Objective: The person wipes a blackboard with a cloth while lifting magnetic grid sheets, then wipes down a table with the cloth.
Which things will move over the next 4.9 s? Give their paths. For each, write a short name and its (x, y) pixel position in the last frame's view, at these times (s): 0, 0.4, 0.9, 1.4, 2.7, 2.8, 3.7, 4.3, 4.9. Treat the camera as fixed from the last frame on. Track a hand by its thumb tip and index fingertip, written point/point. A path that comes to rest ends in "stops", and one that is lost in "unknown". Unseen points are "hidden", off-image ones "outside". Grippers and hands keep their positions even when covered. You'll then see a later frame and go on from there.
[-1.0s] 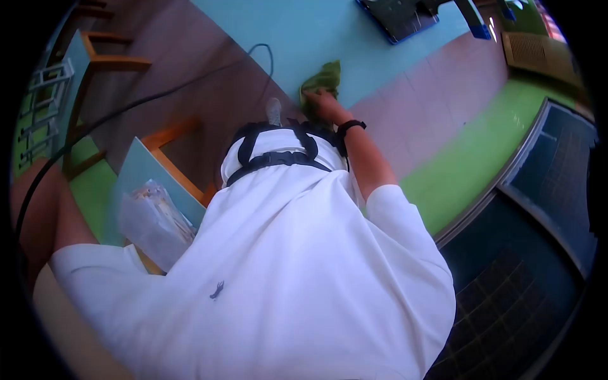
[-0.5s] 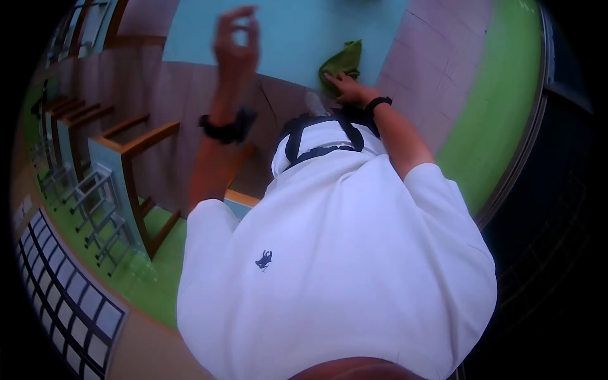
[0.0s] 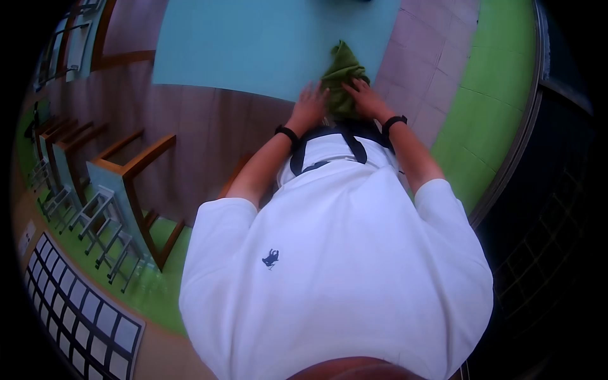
green cloth: (343, 74) (311, 56) (333, 84) (304, 64) (315, 66) (312, 66) (182, 47) (193, 65) (116, 144)
left hand: (326, 109)/(327, 89) (294, 95)/(283, 69) (328, 95)/(322, 88) (282, 73)/(272, 73) (302, 93)/(296, 73) (300, 95)/(295, 76) (177, 73)/(164, 70) (185, 89)/(182, 85) (117, 164)/(115, 157)
right hand: (358, 102)/(343, 83) (308, 91)/(290, 76) (354, 106)/(343, 96) (308, 82)/(298, 65) (317, 97)/(305, 79) (319, 94)/(309, 78) (178, 61)/(176, 52) (204, 72)/(195, 70) (123, 117)/(120, 114)

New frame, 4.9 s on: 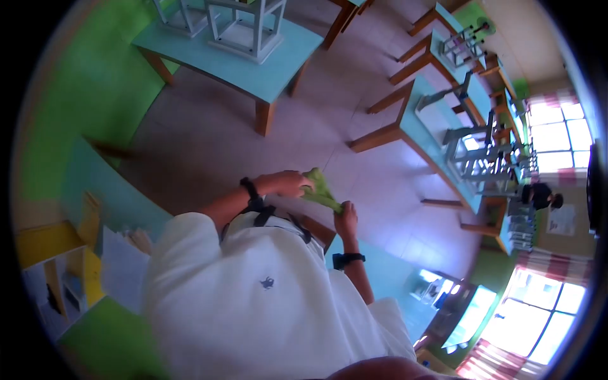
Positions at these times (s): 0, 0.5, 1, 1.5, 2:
green cloth: (320, 189) (289, 96) (276, 13) (257, 9) (260, 9)
left hand: (303, 195)/(310, 192) (272, 126)/(277, 115) (232, 22)/(237, 8) (227, 17)/(241, 3) (232, 14)/(238, 10)
right hand: (337, 211)/(342, 207) (295, 91)/(288, 88) (275, 11)/(278, 6) (254, 9)/outside (257, 8)/outside

